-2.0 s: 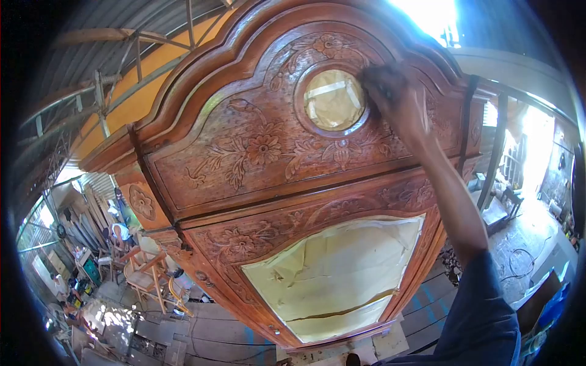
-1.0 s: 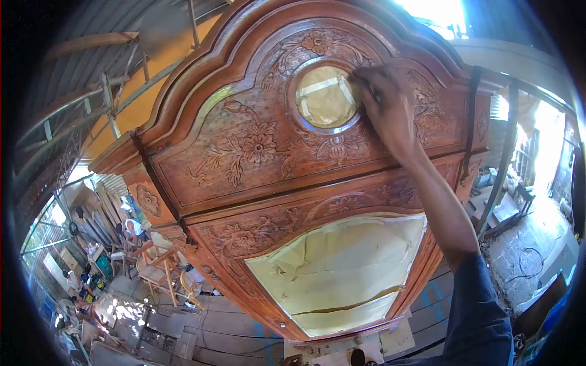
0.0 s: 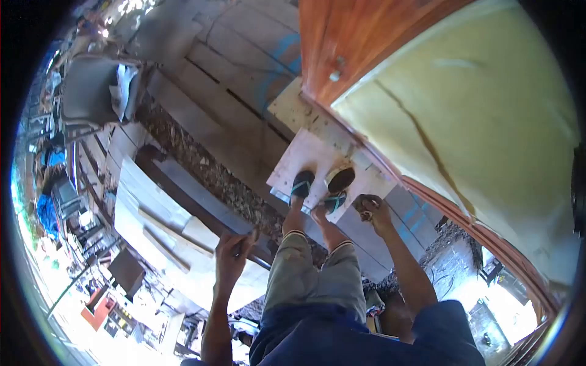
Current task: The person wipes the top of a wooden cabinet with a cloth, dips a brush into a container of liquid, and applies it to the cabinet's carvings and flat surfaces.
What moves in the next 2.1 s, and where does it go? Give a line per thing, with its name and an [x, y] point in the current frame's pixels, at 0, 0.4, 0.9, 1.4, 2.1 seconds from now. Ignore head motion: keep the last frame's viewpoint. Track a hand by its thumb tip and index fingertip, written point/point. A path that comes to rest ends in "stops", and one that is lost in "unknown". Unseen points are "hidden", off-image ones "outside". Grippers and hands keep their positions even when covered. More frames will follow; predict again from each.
dark stained cloth: [365, 205] [350, 183] [341, 179] [350, 188] [340, 181]
flat paintbrush: [251, 239] [248, 263] [255, 254] [256, 252] [255, 259]
left hand: [249, 241]/[246, 238] [246, 266]/[244, 264] [248, 258]/[249, 258] [250, 255]/[250, 255] [248, 261]/[250, 261]
right hand: [364, 202]/[363, 197] [345, 183]/[347, 181] [341, 178]/[342, 174] [348, 188]/[347, 183] [337, 184]/[339, 179]

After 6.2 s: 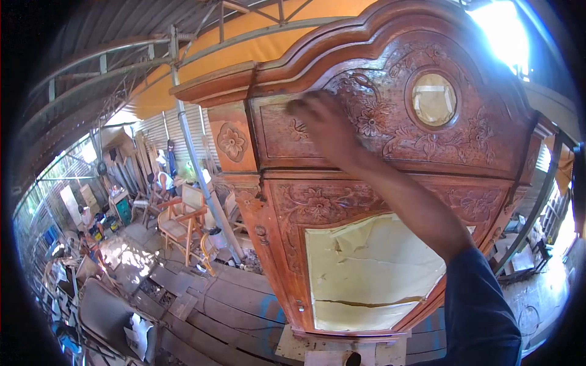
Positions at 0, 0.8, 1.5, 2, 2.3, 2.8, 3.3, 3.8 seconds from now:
dark stained cloth: [304, 106] [289, 142] [309, 133] [292, 133] [290, 131] [364, 113] [411, 134] [456, 155]
left hand: [280, 365]/outside [286, 364]/outside [281, 362]/outside outside [289, 365]/outside outside [283, 363]/outside [291, 349]/[288, 354]
right hand: [309, 119]/[298, 106] [292, 159]/[277, 152] [318, 142]/[305, 134] [311, 147]/[290, 143] [306, 140]/[290, 136] [371, 119]/[355, 104] [402, 154]/[394, 135] [439, 174]/[437, 152]

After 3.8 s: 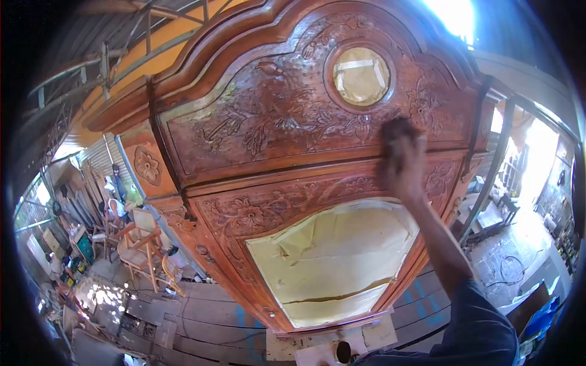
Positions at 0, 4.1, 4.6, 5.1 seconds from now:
dark stained cloth: [396, 134] [415, 67] [374, 42] [420, 97]
right hand: [379, 157]/[373, 134] [415, 87]/[408, 64] [384, 65]/[369, 46] [413, 121]/[413, 101]

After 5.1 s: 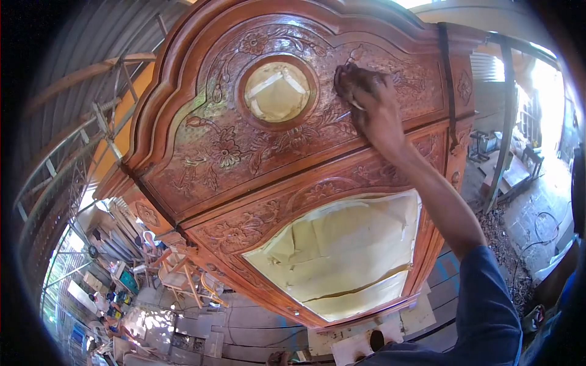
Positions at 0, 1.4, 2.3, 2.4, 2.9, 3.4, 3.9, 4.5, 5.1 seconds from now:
dark stained cloth: [352, 84] [382, 106] [426, 73] [366, 92] [354, 59] [398, 66] [406, 70] [382, 52] [354, 45]
flat paintbrush: [300, 356] [313, 351] [304, 349] [312, 343] [308, 345] [320, 348] hidden hidden hidden
left hand: [282, 351]/[284, 357] [298, 342]/[301, 346] [298, 337]/[299, 342] [298, 337]/[299, 342] [293, 336]/[293, 338] [299, 342]/[301, 344] [302, 339]/[302, 340] [306, 334]/[306, 334] [305, 334]/[306, 333]
right hand: [354, 113]/[342, 94] [394, 123]/[388, 95] [420, 85]/[421, 70] [369, 117]/[363, 104] [360, 80]/[348, 54] [391, 80]/[380, 57] [407, 80]/[406, 54] [389, 63]/[384, 42] [368, 58]/[363, 34]

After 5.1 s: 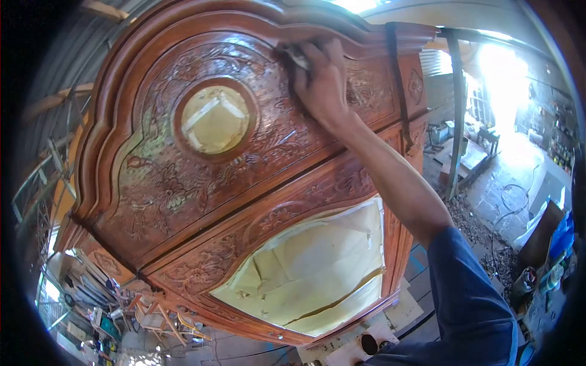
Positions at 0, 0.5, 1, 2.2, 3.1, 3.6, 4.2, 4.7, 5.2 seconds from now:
dark stained cloth: [295, 57] [371, 72] hidden [359, 132] [267, 150] [248, 81] [238, 84] [174, 82] [184, 68]
flat paintbrush: hidden hidden hidden outside [320, 358] [323, 361] [321, 364] stops
right hand: [311, 69]/[304, 44] [378, 76]/[377, 59] unknown

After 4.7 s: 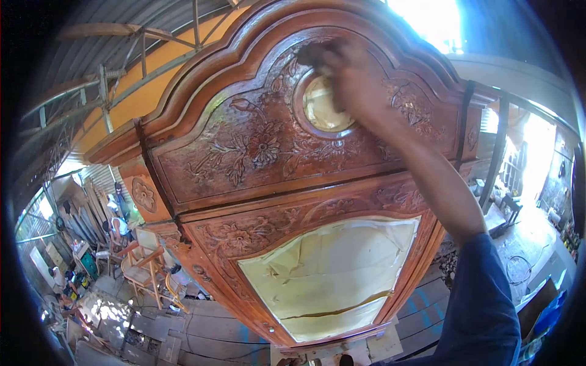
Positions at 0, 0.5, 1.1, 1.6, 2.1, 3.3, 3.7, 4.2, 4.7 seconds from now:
dark stained cloth: [315, 56] [327, 49] [284, 113] [294, 143] [258, 111] [151, 166] [200, 209] [175, 212] [285, 196]
flat paintbrush: [311, 362] [310, 364] outside outside outside outside outside outside outside
left hand: [298, 357]/[298, 357] [296, 355]/[297, 356] [294, 359]/[297, 360] [294, 363]/[294, 365] [291, 365]/[291, 365] outside outside outside [292, 362]/[294, 363]
right hand: [332, 75]/[316, 58] [333, 71]/[316, 52] [291, 149]/[274, 127] [307, 151]/[290, 125] [269, 135]/[248, 112] [171, 182]/[148, 171] [207, 219]/[185, 214] [180, 223]/[173, 215] [289, 216]/[277, 197]

